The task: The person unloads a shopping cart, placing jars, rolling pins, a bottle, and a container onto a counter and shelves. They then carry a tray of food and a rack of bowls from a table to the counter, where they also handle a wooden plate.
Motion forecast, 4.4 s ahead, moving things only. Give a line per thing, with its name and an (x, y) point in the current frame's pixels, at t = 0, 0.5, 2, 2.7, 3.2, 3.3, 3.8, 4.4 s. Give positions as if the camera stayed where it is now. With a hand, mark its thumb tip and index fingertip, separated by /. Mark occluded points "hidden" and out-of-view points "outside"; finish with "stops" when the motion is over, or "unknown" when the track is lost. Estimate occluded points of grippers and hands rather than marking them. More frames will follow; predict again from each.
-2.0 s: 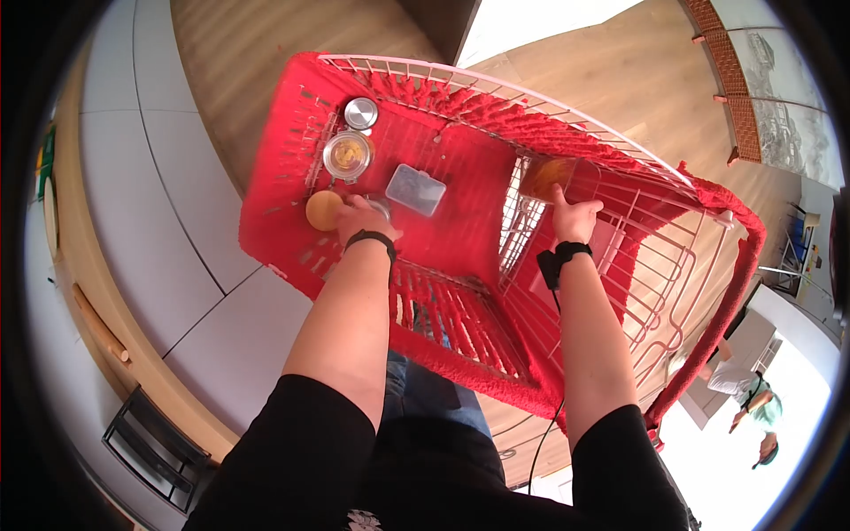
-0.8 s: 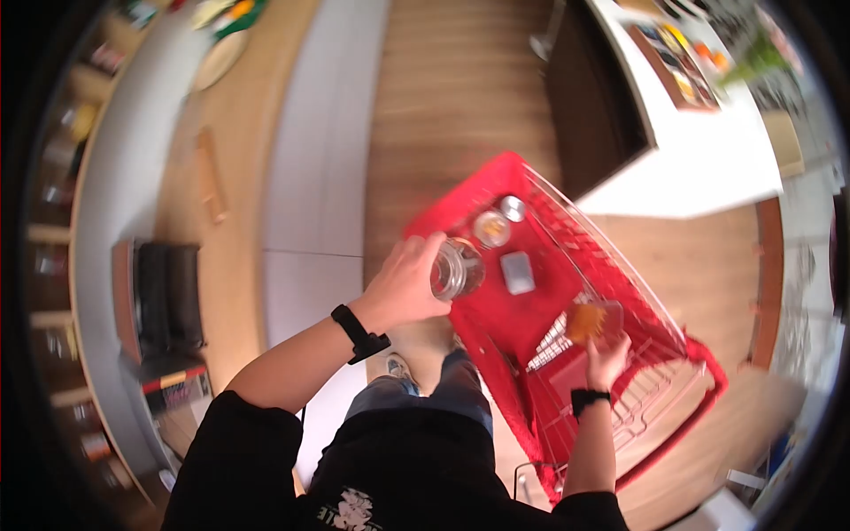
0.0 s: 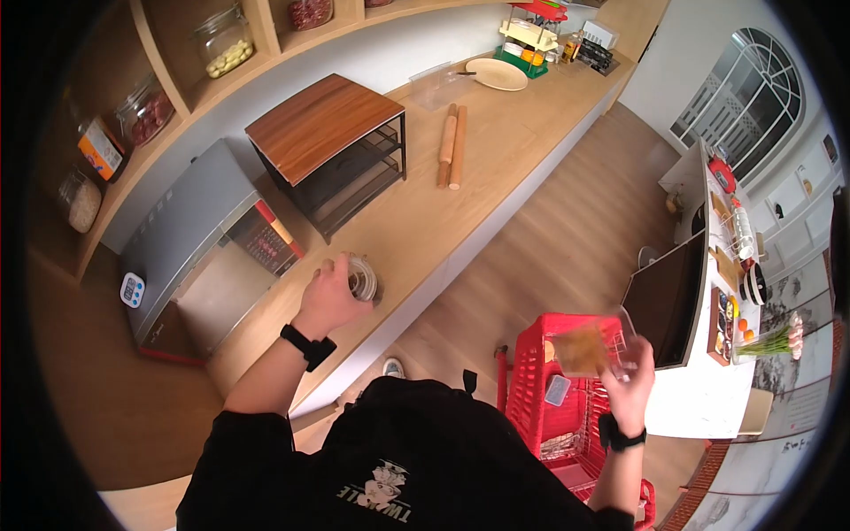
clip-top glass jar with dark contents: (357, 280) (344, 262) (386, 241) (399, 226) (399, 226) (399, 226) (399, 226) (415, 198)
tall clear container of pasta: (591, 348) (409, 213) (405, 101) (405, 101) (396, 96) stops
left hand: (368, 306)/(347, 256) (345, 282)/(329, 244) (392, 251)/(381, 209) (382, 220)/(368, 193) (350, 292)/(338, 248) stops
right hand: (603, 367)/(633, 339) (416, 233)/(449, 203) (416, 114)/(439, 99) (416, 110)/(438, 94) (393, 108)/(411, 97) (390, 106)/(408, 94) (410, 217)/(392, 166) (421, 215)/(412, 173)

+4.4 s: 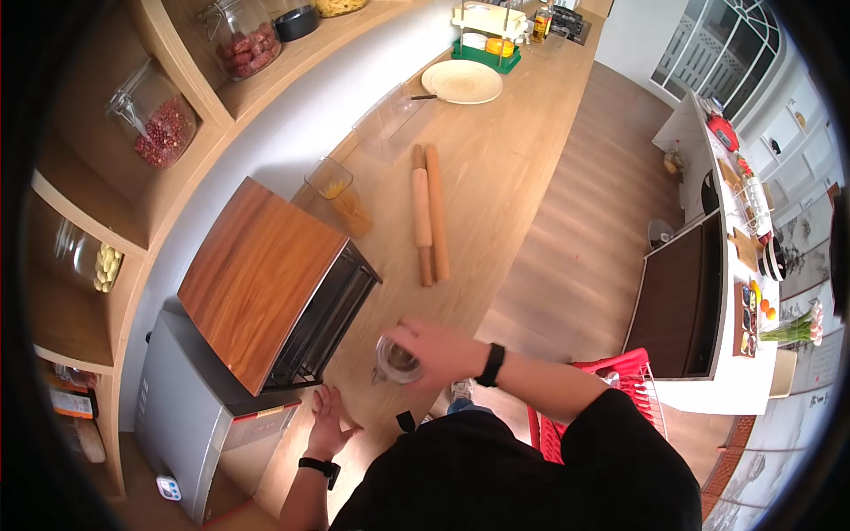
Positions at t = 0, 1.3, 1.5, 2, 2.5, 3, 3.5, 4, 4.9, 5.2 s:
clip-top glass jar with dark contents: (400, 356) (376, 168) (376, 168) (376, 168) (364, 173) (372, 172) stops
tall clear container of pasta: (337, 195) (337, 195) (322, 182) (326, 194) stops
left hand: (363, 434)/(332, 390) (360, 432)/(334, 390) (361, 431)/(334, 390) (361, 432)/(334, 390) (361, 432)/(334, 390) (362, 434)/(333, 389) (353, 428)/(334, 389) (454, 440)/(455, 415) (574, 412)/(578, 387) (568, 410)/(577, 386)
right hand: (413, 380)/(387, 332) (320, 202)/(336, 149) (322, 206)/(329, 156) (346, 208)/(346, 158) (367, 191)/(375, 148) (533, 333)/(537, 334) (567, 493)/(573, 484) (593, 500)/(597, 496) (580, 423)/(605, 419) (575, 428)/(591, 427)

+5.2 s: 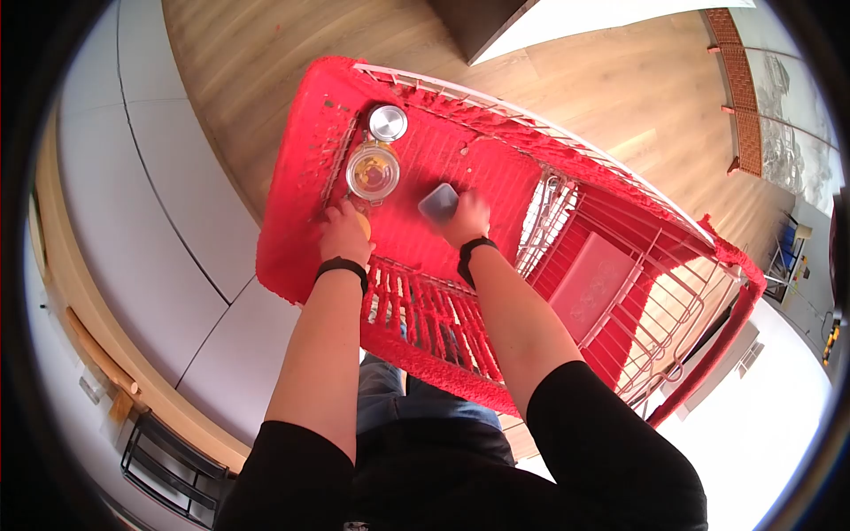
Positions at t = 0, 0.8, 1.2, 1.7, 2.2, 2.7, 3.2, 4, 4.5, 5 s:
glass jar with wooden lid: (360, 226) (226, 436) outside outside hidden hidden hidden hidden hidden hidden
plastic box with gray lid: (440, 206) (493, 245) (406, 396) (263, 511) (272, 516) (275, 498) (273, 499) (278, 494) (300, 499) (292, 502)
left hand: (370, 248)/(343, 204) (256, 461)/(195, 419) outside unknown
right hand: (434, 230)/(466, 195) (487, 251)/(504, 222) (436, 403)/(431, 352) (267, 522)/(257, 492) (271, 521)/(265, 501) (275, 501)/(270, 482) (273, 502)/(270, 484) (280, 497)/(277, 477) (306, 504)/(301, 479) (298, 508)/(293, 482)

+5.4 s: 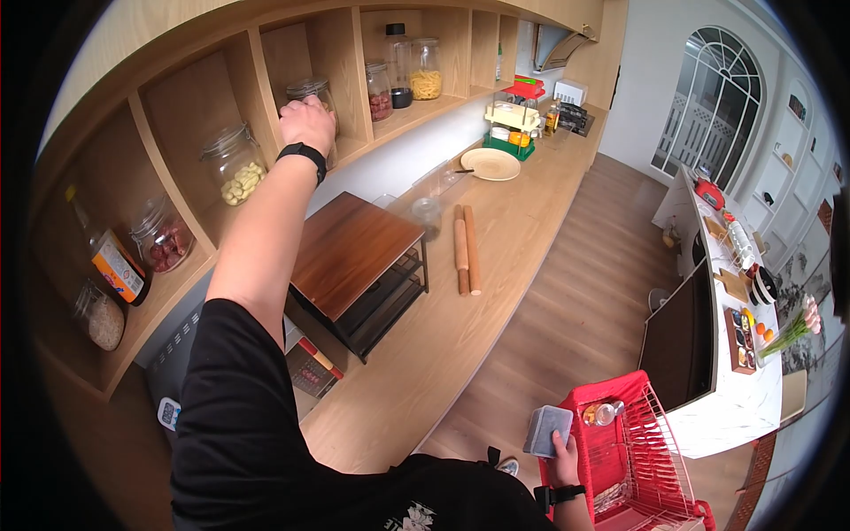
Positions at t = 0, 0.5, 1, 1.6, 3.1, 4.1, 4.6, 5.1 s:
glass jar with wooden lid: (328, 139) hidden hidden (300, 140) stops
plastic box with gray lid: (549, 431) (548, 426) (549, 414) (471, 408) (260, 192) stops
left hand: (332, 116)/(305, 108) (314, 133)/(304, 101) (317, 134)/(312, 98) (459, 405)/(453, 370) (253, 219)/(235, 183) (425, 402)/(425, 375) (443, 425)/(438, 386) (444, 424)/(438, 384)
right hand: (558, 433)/(556, 429) (558, 429)/(556, 424) (560, 417)/(556, 411) (478, 411)/(479, 382) (527, 424)/(518, 424) (570, 461)/(564, 465) (614, 462)/(624, 461) (595, 409)/(620, 409)

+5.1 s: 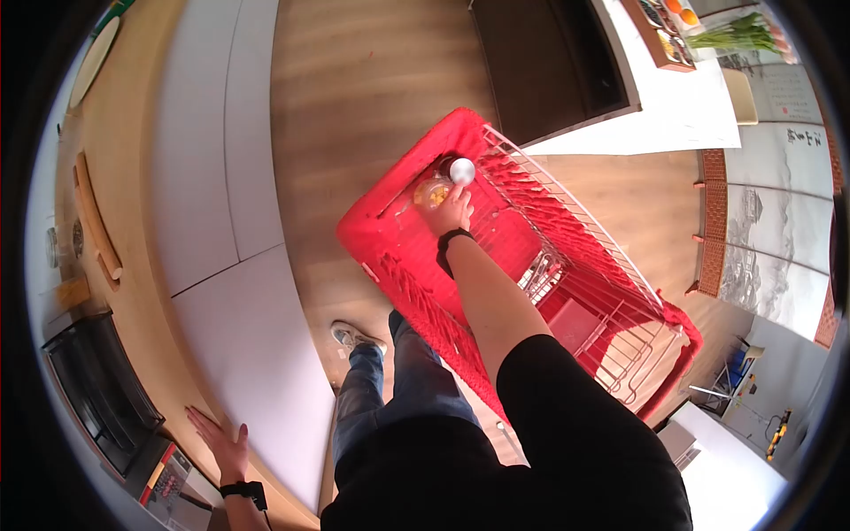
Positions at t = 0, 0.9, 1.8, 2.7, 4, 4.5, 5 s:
clip-top glass jar with yellow contents: (433, 195) (411, 291) (284, 371) (157, 455) (150, 490) (153, 481) (154, 479)
small glass jar with metal lid: (460, 171) (460, 171) (447, 172) (439, 369) (141, 515) (127, 485) (130, 485)
left hand: (241, 425)/(193, 406) (421, 320)/(393, 238) (311, 361)/(257, 320) unknown
right hand: (417, 209)/(466, 182) (424, 318)/(413, 229) (448, 187)/(462, 159) (440, 402)/(455, 372) unknown

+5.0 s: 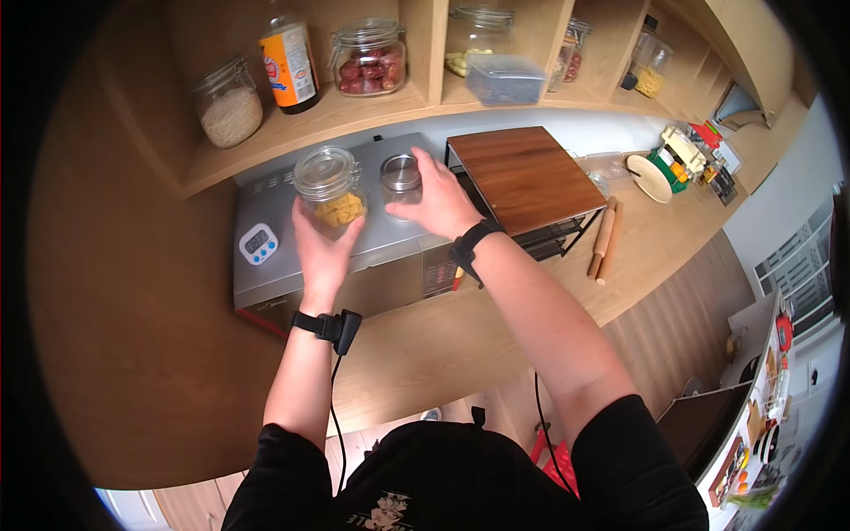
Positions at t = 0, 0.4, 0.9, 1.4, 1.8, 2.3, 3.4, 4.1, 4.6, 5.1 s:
clip-top glass jar with yellow contents: (331, 189) (311, 181) (311, 181) (311, 181) (311, 181) (311, 181) hidden hidden hidden hidden
red shopping cart: (555, 467) (555, 467) (555, 467) (641, 530) (624, 526) (600, 524) (601, 522) outside stops
left hand: (360, 222)/(301, 197) (341, 265)/(309, 251) (502, 386)/(526, 345) (495, 392)/(520, 353) (512, 366)/(517, 335) (521, 349)/(515, 320) (619, 317)/(613, 316) (726, 363)/(729, 361) (740, 425)/(739, 425) (740, 424)/(739, 425)
right hand: (394, 208)/(420, 150) (568, 306)/(577, 289) outside outside outside outside (588, 487)/(584, 490) (716, 477)/(708, 484) (711, 483)/(705, 484) (710, 479)/(706, 483)

